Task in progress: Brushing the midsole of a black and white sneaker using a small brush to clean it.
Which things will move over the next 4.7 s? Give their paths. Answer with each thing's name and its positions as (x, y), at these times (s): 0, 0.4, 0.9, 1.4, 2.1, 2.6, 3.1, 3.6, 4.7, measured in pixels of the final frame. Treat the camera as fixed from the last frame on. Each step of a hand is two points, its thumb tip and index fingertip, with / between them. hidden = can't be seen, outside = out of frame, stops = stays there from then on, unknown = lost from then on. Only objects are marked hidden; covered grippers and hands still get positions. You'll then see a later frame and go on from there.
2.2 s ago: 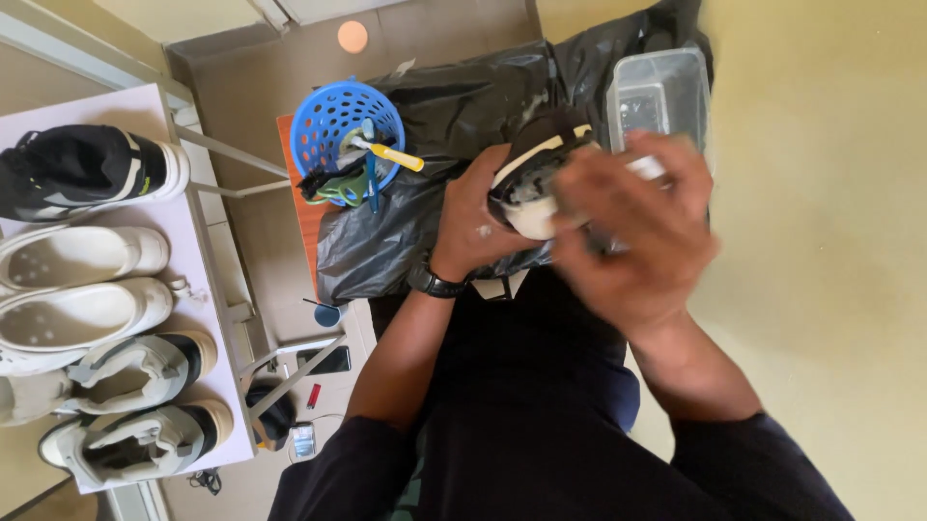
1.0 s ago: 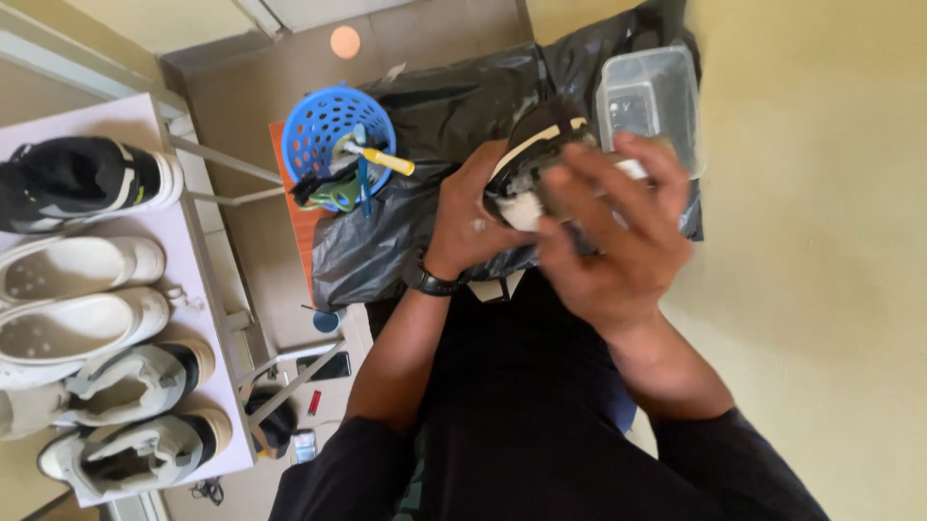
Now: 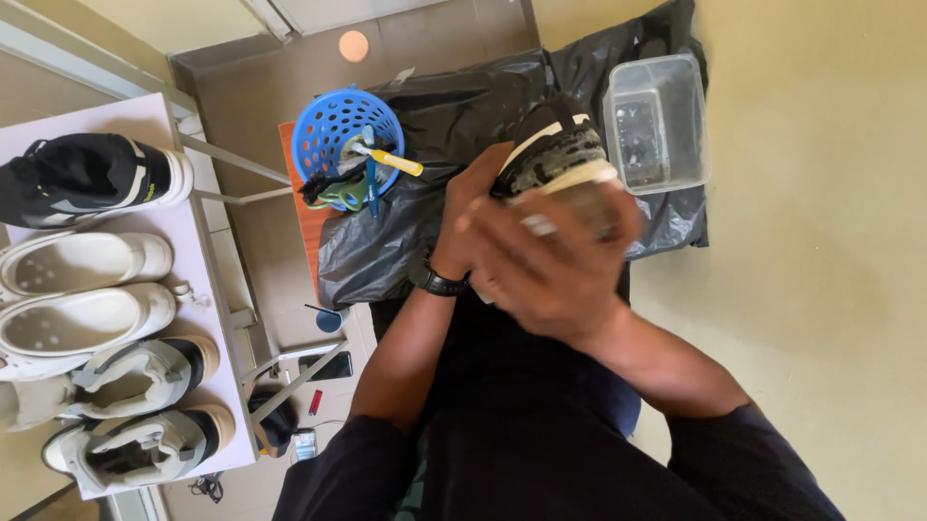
black and white sneaker: (555, 153) (545, 167) (524, 162) (548, 157) (565, 158) (550, 158) (542, 153) (527, 148) (542, 157)
small wooden scrub brush: (572, 214) (637, 175) (595, 165) (639, 172) (527, 223) (621, 170) (620, 154) (589, 133) (611, 144)
left hand: (518, 184)/(530, 152) (559, 228)/(517, 136) (543, 219)/(476, 127) (548, 207)/(503, 119) (515, 184)/(525, 144) (548, 207)/(522, 138) (548, 197)/(504, 114) (546, 208)/(499, 123) (545, 217)/(513, 136)
right hand: (470, 251)/(475, 230) (647, 189)/(653, 139) (615, 180)/(599, 146) (685, 190)/(663, 133) (480, 262)/(463, 221) (612, 178)/(609, 155) (619, 176)/(643, 139) (603, 154)/(611, 118) (629, 155)/(634, 129)

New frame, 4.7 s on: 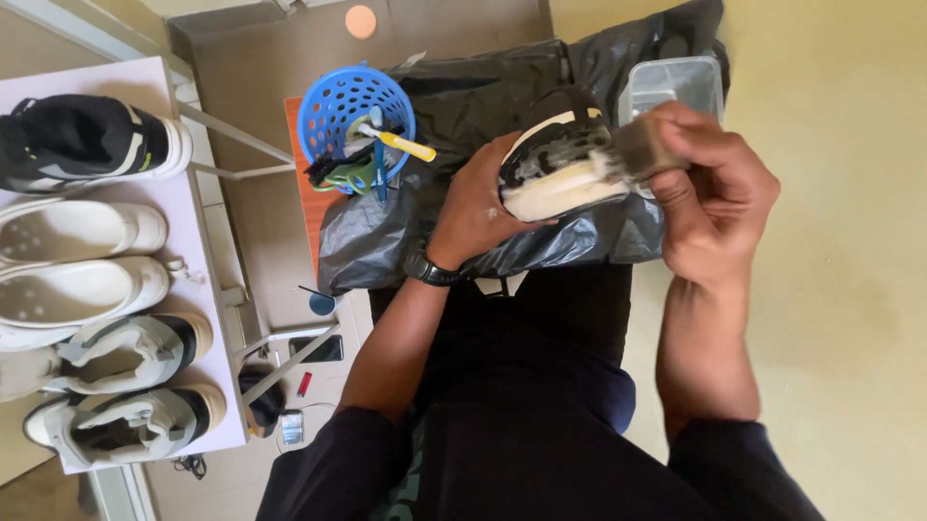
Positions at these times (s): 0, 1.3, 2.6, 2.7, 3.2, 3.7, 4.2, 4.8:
black and white sneaker: (559, 156) (596, 134) (542, 153) (531, 166) (597, 137) (542, 151) (522, 134) (570, 141)
small wooden scrub brush: (637, 151) (539, 173) (590, 126) (561, 140) (534, 173) (625, 128) (613, 151) (518, 203)
left hand: (557, 217)/(531, 133) (534, 169)/(548, 137) (548, 212)/(516, 126) (551, 213)/(520, 132) (529, 172)/(537, 144) (543, 210)/(512, 127) (532, 203)/(491, 117) (515, 174)/(530, 132)
right hand: (654, 163)/(664, 138) (518, 225)/(507, 198) (626, 133)/(606, 116) (613, 130)/(547, 141) (498, 215)/(495, 189) (632, 151)/(652, 115) (614, 174)/(638, 153) (489, 252)/(484, 233)

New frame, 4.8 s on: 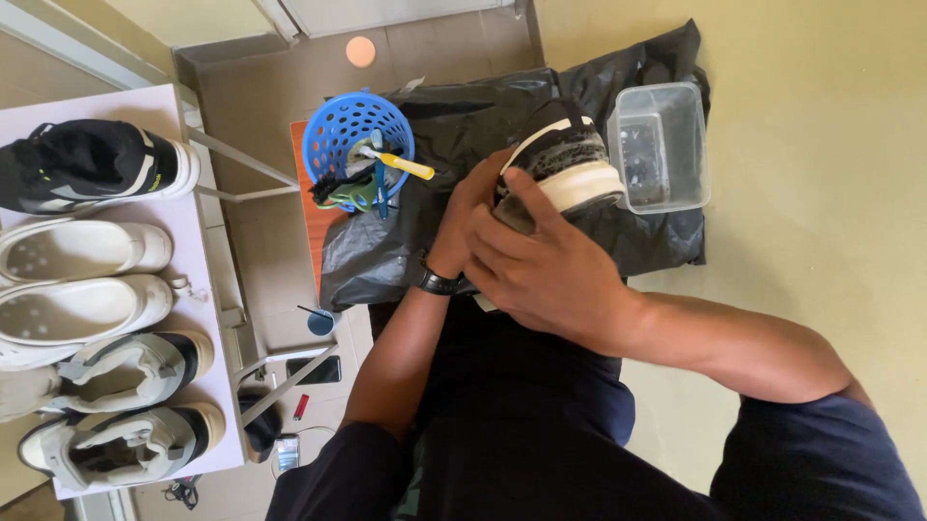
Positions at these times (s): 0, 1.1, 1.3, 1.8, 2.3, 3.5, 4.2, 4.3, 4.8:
black and white sneaker: (562, 156) (523, 155) (520, 153) (551, 150) (549, 153) (518, 135) (531, 141) (523, 138) (517, 148)
small wooden scrub brush: (514, 213) (614, 166) (567, 190) (528, 214) (600, 178) (541, 171) (523, 205) (549, 187) (601, 160)
left hand: (511, 188)/(524, 149) (528, 218)/(496, 139) (533, 218)/(503, 143) (523, 184)/(520, 141) (553, 219)/(528, 143) (528, 211)/(502, 148) (508, 189)/(504, 150) (516, 204)/(506, 151) (526, 209)/(493, 137)
right hand: (488, 259)/(483, 242) (618, 181)/(636, 161) (587, 188)/(555, 204) (502, 260)/(490, 248) (600, 182)/(590, 183) (523, 184)/(509, 192) (497, 249)/(500, 246) (532, 221)/(500, 218) (602, 181)/(626, 154)

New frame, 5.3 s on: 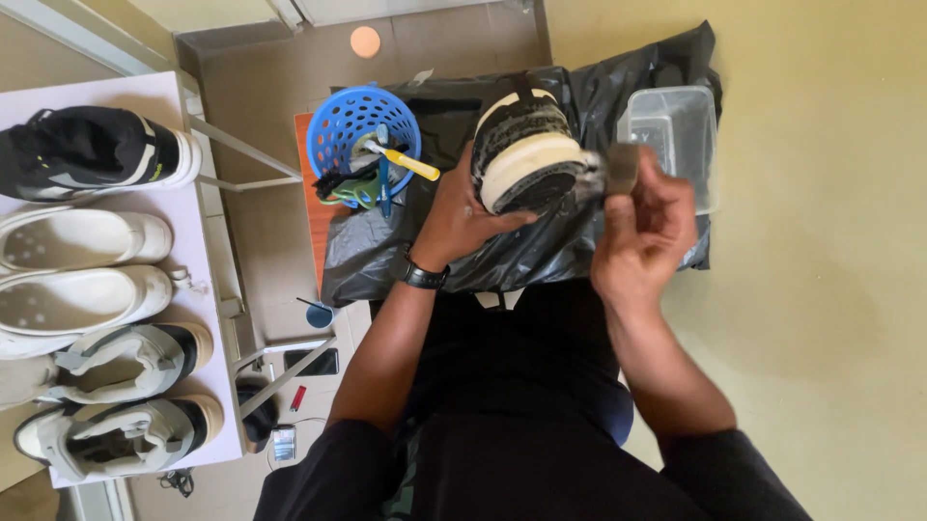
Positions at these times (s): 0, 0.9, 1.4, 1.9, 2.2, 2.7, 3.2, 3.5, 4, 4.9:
black and white sneaker: (527, 151) (558, 164) (544, 163) (517, 160) (526, 161) (531, 159) (555, 162) (549, 162) (546, 169) (534, 171)
small wooden scrub brush: (614, 169) (515, 242) (585, 205) (587, 202) (604, 196) (554, 211) (513, 238) (534, 233) (610, 184) (577, 200)
left hand: (535, 216)/(504, 140) (542, 205)/(536, 152) (543, 229)/(525, 161) (532, 220)/(499, 140) (532, 219)/(501, 140) (540, 229)/(515, 159) (523, 202)/(532, 157) (527, 207)/(527, 154) (546, 231)/(524, 156) (543, 234)/(522, 161)
right hand: (615, 190)/(642, 171) (492, 286)/(496, 261) (622, 196)/(577, 206) (587, 218)/(613, 199) (602, 217)/(628, 197) (539, 208)/(527, 224) (492, 286)/(498, 268) (503, 280)/(498, 268) (633, 195)/(629, 179) (598, 202)/(571, 211)

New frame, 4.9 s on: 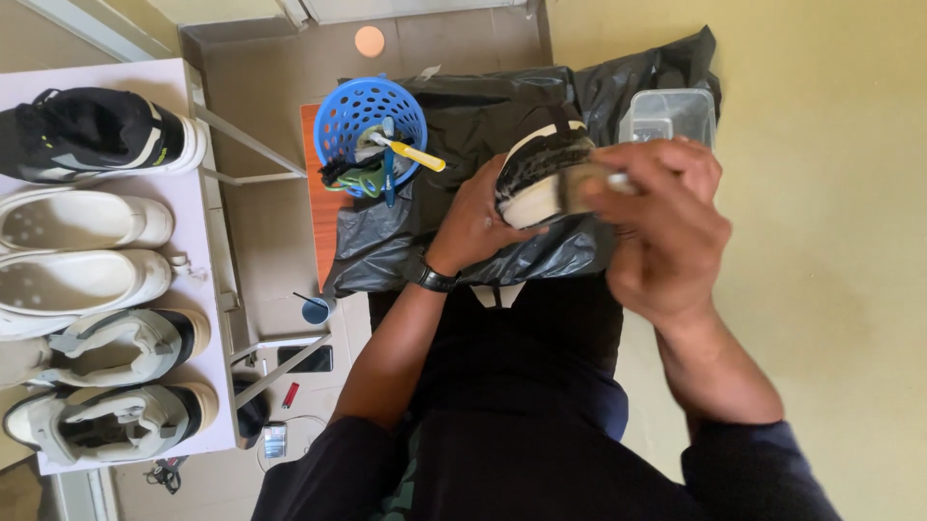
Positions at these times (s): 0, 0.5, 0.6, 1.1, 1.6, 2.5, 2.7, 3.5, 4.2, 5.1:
black and white sneaker: (542, 164) (580, 172) (576, 158) (552, 180) (555, 175) (568, 164) (559, 195) (552, 182) (590, 180) (551, 183)
small wooden scrub brush: (588, 187) (535, 225) (562, 217) (633, 172) (638, 175) (567, 217) (621, 197) (640, 189) (547, 232) (627, 188)
left hand: (549, 226)/(530, 153) (534, 195)/(553, 163) (533, 196)/(546, 159) (546, 233)/(528, 155) (551, 228)/(533, 151) (546, 218)/(550, 170) (551, 239)/(544, 172) (549, 227)/(534, 151) (543, 204)/(562, 168) (544, 225)/(531, 156)
right hand: (609, 190)/(582, 197) (496, 265)/(500, 250) (527, 244)/(511, 234) (643, 185)/(654, 170) (647, 189)/(660, 176) (592, 218)/(542, 221) (633, 203)/(617, 195) (646, 195)/(666, 188) (513, 272)/(517, 257) (635, 203)/(648, 190)

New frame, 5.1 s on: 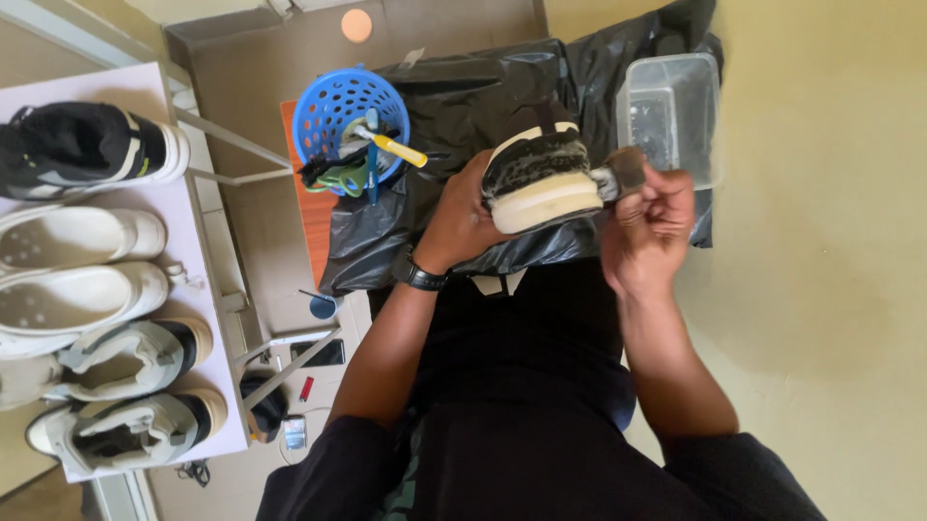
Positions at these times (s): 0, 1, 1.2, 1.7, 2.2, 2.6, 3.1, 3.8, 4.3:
black and white sneaker: (540, 172) (555, 167) (562, 185) (538, 171) (529, 186) (599, 178) (558, 190) (530, 174) (555, 155)
small wooden scrub brush: (620, 174) (573, 201) (627, 178) (609, 179) (578, 180) (542, 208) (616, 192) (602, 171) (540, 202)
left hand: (536, 218)/(518, 145) (546, 225)/(543, 160) (547, 228)/(538, 161) (536, 222)/(522, 146) (540, 231)/(531, 157) (547, 223)/(550, 180) (548, 233)/(543, 164) (529, 226)/(518, 151) (544, 221)/(543, 166)
right hand: (629, 190)/(643, 174) (603, 213)/(547, 212) (656, 186)/(654, 172) (620, 195)/(627, 182) (594, 183)/(569, 192) (504, 247)/(505, 233) (636, 195)/(621, 197) (618, 184)/(622, 170) (569, 199)/(520, 209)

